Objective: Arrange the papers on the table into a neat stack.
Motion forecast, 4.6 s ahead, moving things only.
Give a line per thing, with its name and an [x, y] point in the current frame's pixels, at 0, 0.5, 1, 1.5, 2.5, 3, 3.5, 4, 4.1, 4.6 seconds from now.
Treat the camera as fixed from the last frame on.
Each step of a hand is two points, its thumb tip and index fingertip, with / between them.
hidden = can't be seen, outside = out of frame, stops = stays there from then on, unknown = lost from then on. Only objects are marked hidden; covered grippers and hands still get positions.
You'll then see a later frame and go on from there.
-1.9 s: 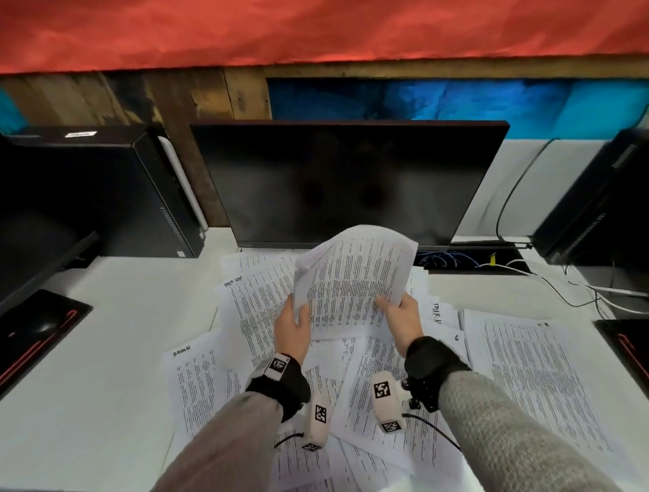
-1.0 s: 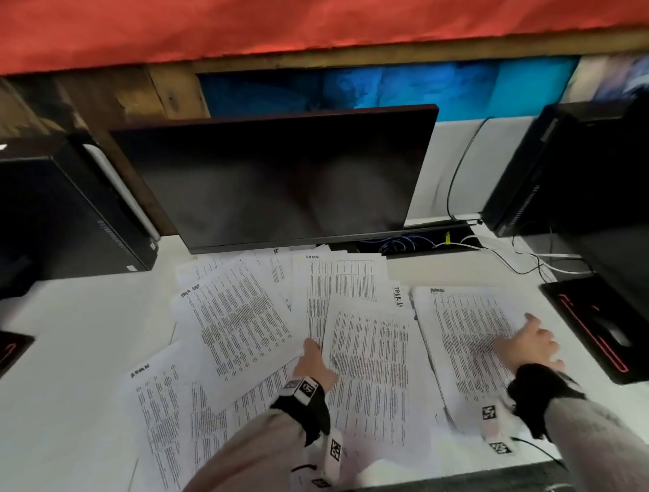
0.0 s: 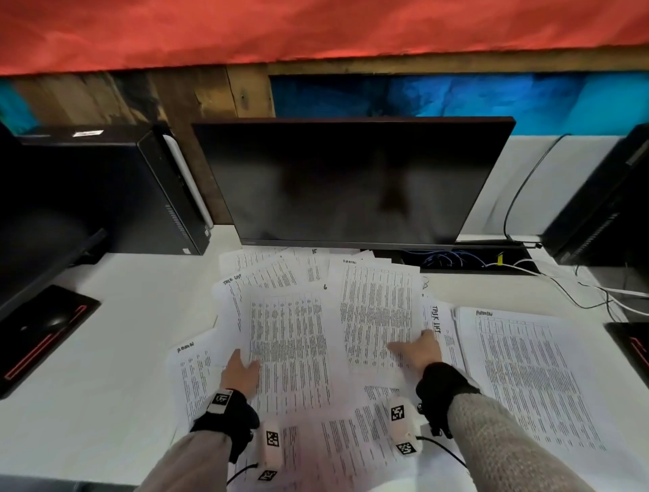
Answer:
bundle of printed papers: [378, 317] [386, 259] [332, 300] [303, 318] [385, 335] [378, 328] [331, 346] [299, 337] [295, 336] [294, 330]
left hand: [255, 360]/[237, 349] [252, 360]/[230, 350] [239, 361]/[226, 354] [259, 345]/[236, 349] [259, 349]/[241, 345] [274, 353]/[263, 343] [287, 363]/[268, 350] [239, 330]/[235, 311] [232, 315]/[229, 299] [249, 310]/[240, 293]
right hand: [393, 346]/[423, 337] [426, 298]/[427, 286] [360, 329]/[363, 324] [329, 355]/[334, 339] [415, 390]/[418, 384] [405, 390]/[400, 382] [375, 376]/[372, 367] [342, 349]/[362, 327] [334, 341]/[355, 316] [325, 348]/[357, 338]

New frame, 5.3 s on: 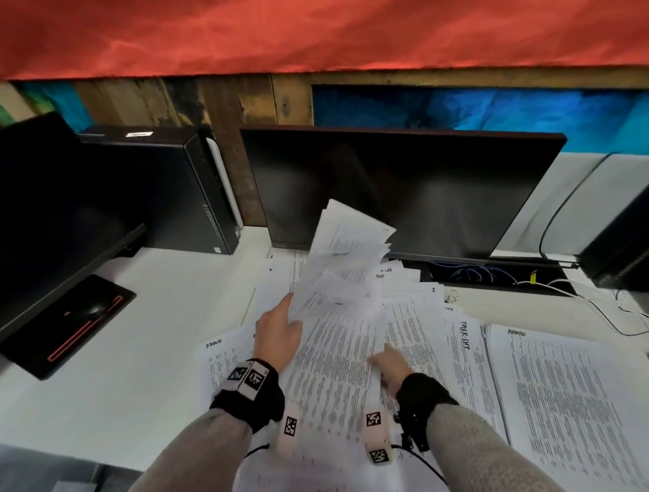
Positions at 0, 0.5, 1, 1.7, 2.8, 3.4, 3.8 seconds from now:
bundle of printed papers: [335, 340] [350, 300] [359, 274] [366, 310] [381, 309] [371, 319] [376, 319]
left hand: [293, 322]/[298, 299] [295, 268]/[292, 241] [306, 277]/[291, 255] [318, 301]/[301, 279] [340, 271]/[325, 260] [315, 272]/[311, 281] [308, 267]/[308, 264]
right hand: [369, 363]/[375, 348] [395, 282]/[382, 274] [405, 283]/[394, 273] [399, 304]/[405, 284] [429, 281]/[424, 278] [432, 315]/[437, 277] [438, 312]/[431, 297]

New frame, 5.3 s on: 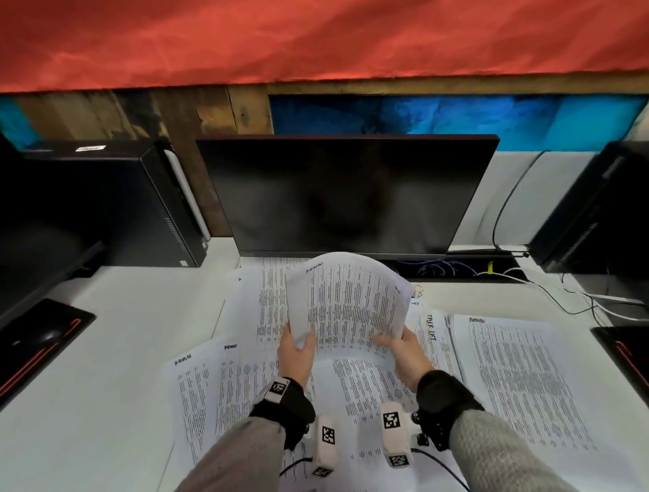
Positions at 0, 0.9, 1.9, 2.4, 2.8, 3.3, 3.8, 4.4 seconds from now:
bundle of printed papers: [349, 304] [520, 380] [514, 378] stops
bundle of printed papers: hidden [370, 363] [393, 359] [392, 363] [388, 362] [403, 354] [379, 382] [412, 343]
printed sheet: [243, 391] [243, 391] [243, 391] [243, 391] [223, 385] [291, 328] [363, 391] [401, 343]
left hand: [315, 332]/[303, 318] [321, 370]/[292, 359] [299, 358]/[292, 353] [245, 386]/[203, 383] [184, 360]/[181, 341] [259, 316]/[229, 302] [265, 348]/[235, 354] [221, 363]/[221, 363]
right hand: [372, 337]/[373, 321] [566, 399]/[593, 395] [438, 364]/[441, 337] [431, 387]/[428, 373] [428, 394]/[425, 382] [429, 397]/[438, 400] [406, 415]/[407, 395] [431, 374]/[422, 368]

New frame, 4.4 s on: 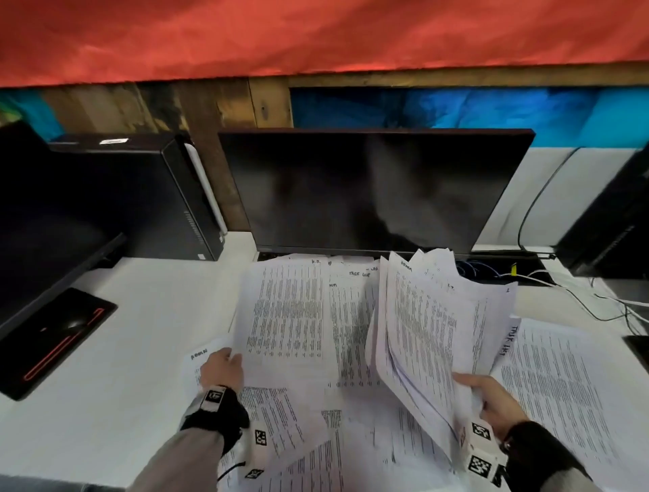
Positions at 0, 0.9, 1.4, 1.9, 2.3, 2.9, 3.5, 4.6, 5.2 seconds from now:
bundle of printed papers: [431, 345] [334, 350] [345, 273] [350, 296] [346, 299] [344, 289] [362, 297] [351, 303] [362, 281]
left hand: [237, 357]/[237, 358] [292, 375]/[279, 356] [302, 306]/[288, 292] [308, 300]/[295, 282] [300, 294]/[291, 274] [302, 261]/[299, 251] [295, 277]/[286, 265] [286, 269]/[291, 273] [330, 261]/[335, 245]
right hand: [451, 377]/[442, 371] [375, 385]/[375, 385] [383, 304]/[379, 292] [379, 287]/[387, 269] [384, 283]/[396, 261] [387, 263]/[419, 221] [422, 286]/[418, 275] [407, 288]/[404, 284] [418, 281]/[447, 266]

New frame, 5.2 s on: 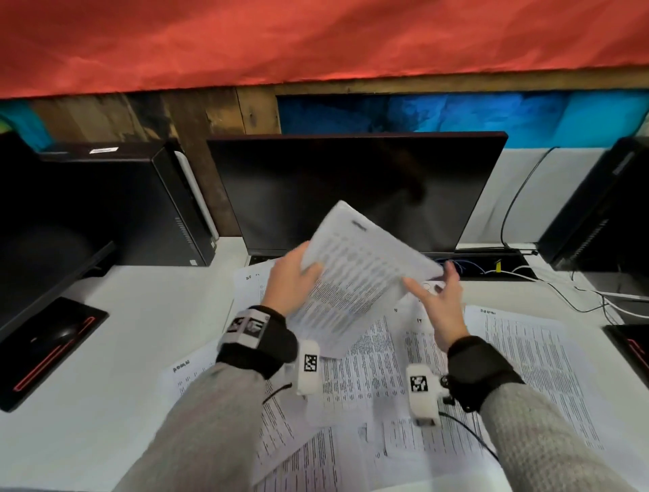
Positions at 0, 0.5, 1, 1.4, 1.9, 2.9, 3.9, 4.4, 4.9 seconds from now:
bundle of printed papers: [350, 279] [351, 294] [350, 290] [359, 322] [519, 381] stops
bundle of printed papers: hidden hidden hidden hidden [432, 376] [395, 368] [402, 342] [410, 272] [323, 374]
left hand: [319, 261]/[324, 246] [315, 291]/[300, 278] [311, 306]/[308, 295] [326, 322]/[323, 306] [326, 360]/[301, 347] [270, 357]/[257, 341] [261, 358]/[248, 342] [274, 362]/[256, 350] [286, 370]/[258, 350]
right hand: [405, 279]/[432, 264] [386, 272]/[402, 246] [401, 272]/[401, 231] [404, 340]/[398, 321] [583, 407]/[580, 397] [369, 381]/[390, 365] [456, 332]/[453, 333] [466, 273]/[464, 259] [365, 357]/[370, 345]

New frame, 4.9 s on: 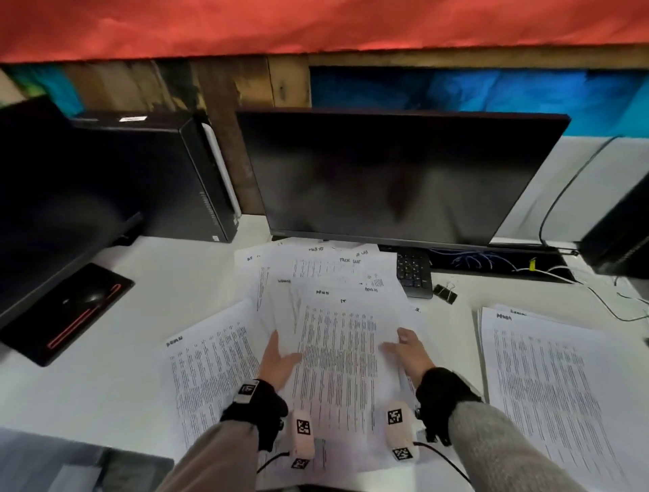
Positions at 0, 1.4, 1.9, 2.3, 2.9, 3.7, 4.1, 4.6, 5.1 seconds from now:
bundle of printed papers: [340, 360] [373, 357] [370, 363] [346, 355] [347, 312] [360, 287] [352, 281] [367, 273] [364, 302]
printed sheet: [213, 377] [281, 317] [314, 337] [329, 347] [330, 329] hidden hidden hidden hidden
left hand: [303, 352]/[276, 330] [257, 303]/[249, 297] [287, 315]/[269, 304] [314, 326]/[281, 316] [307, 312]/[305, 294] [321, 289]/[307, 271] [319, 276]/[311, 265] [355, 242]/[356, 238] [317, 279]/[303, 261]
right hand: [384, 347]/[389, 335] [417, 363]/[413, 352] [413, 373]/[407, 363] [406, 347]/[414, 346] [389, 330]/[379, 328] [394, 282]/[399, 259] [383, 274]/[393, 259] [394, 244]/[387, 249] [406, 302]/[414, 285]

